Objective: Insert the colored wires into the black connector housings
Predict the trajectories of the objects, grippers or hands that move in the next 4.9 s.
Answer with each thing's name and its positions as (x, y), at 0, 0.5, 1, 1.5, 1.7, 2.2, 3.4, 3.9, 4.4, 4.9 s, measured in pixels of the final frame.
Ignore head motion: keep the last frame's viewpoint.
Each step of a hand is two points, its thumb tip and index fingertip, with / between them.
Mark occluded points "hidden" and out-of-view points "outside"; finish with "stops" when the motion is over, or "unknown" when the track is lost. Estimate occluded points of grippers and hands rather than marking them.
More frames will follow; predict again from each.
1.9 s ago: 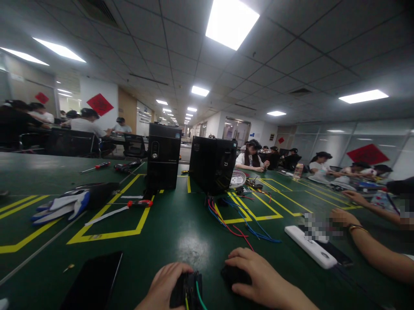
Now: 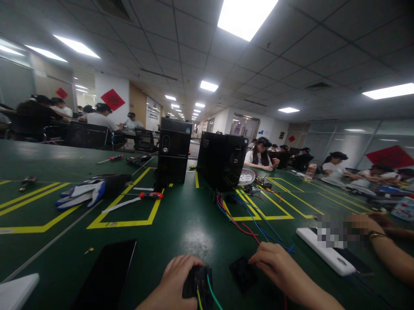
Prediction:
black connector housing: (243, 272) (243, 272) (240, 265) (243, 264) (244, 265) (244, 265) (244, 265) (244, 265) (243, 264) (242, 262)
red wire: (285, 300) (285, 300) (285, 300) (285, 300) (285, 300) (280, 272) hidden (298, 255) (296, 249) (307, 262)
blue wire: hidden hidden hidden (259, 270) (270, 274) stops
right hand: (255, 262)/(250, 266) (255, 258)/(250, 266) (252, 261)/(248, 265) (257, 268)/(248, 266) (257, 248)/(247, 238) (245, 221)/(246, 219) (261, 251)/(253, 248) (248, 249)/(242, 251) (245, 254)/(238, 251) (246, 258)/(238, 254)

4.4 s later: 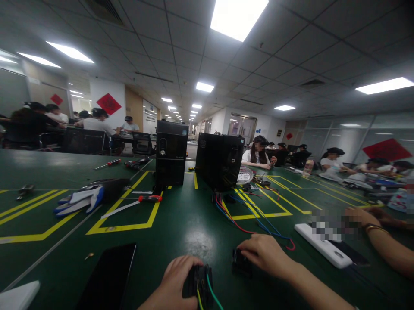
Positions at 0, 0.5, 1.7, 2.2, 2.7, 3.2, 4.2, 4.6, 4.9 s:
red wire: (290, 244) (300, 256) (303, 255) (309, 264) (315, 268) (308, 267) (296, 265) (297, 264) (299, 258)
right hand: (244, 252)/(237, 250) (245, 255)/(237, 252) (248, 254)/(238, 251) (247, 253)/(239, 252) (256, 244)/(249, 239) (259, 242)/(254, 241) (244, 249)/(238, 251) (244, 249)/(238, 251) (245, 250)/(238, 255)

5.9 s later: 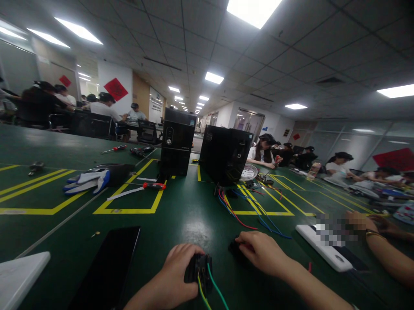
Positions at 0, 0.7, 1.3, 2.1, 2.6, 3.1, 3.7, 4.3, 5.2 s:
black connector housing: (237, 250) (261, 249) (260, 240) stops
red wire: (310, 266) (297, 252) (288, 242) stops
blue wire: (270, 222) (270, 222) (270, 222) (262, 217) (268, 218) stops
left hand: (196, 285)/(206, 261) (196, 287)/(206, 260) (200, 287)/(206, 260) (200, 278)/(204, 258) (197, 283)/(205, 259) (201, 285)/(205, 258) (197, 285)/(205, 259) stops
right hand: (244, 246)/(237, 244) (268, 241)/(262, 242) (268, 223)/(272, 230) (264, 222)/(266, 222) (273, 220)/(268, 218) (273, 231)/(266, 231) (271, 230)/(263, 231) (270, 232)/(264, 232) (269, 230)/(266, 238)

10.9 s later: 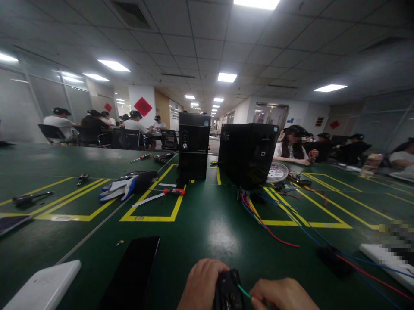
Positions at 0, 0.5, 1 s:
left hand: (228, 305)/(229, 278) (224, 302)/(230, 277) outside/(230, 278)

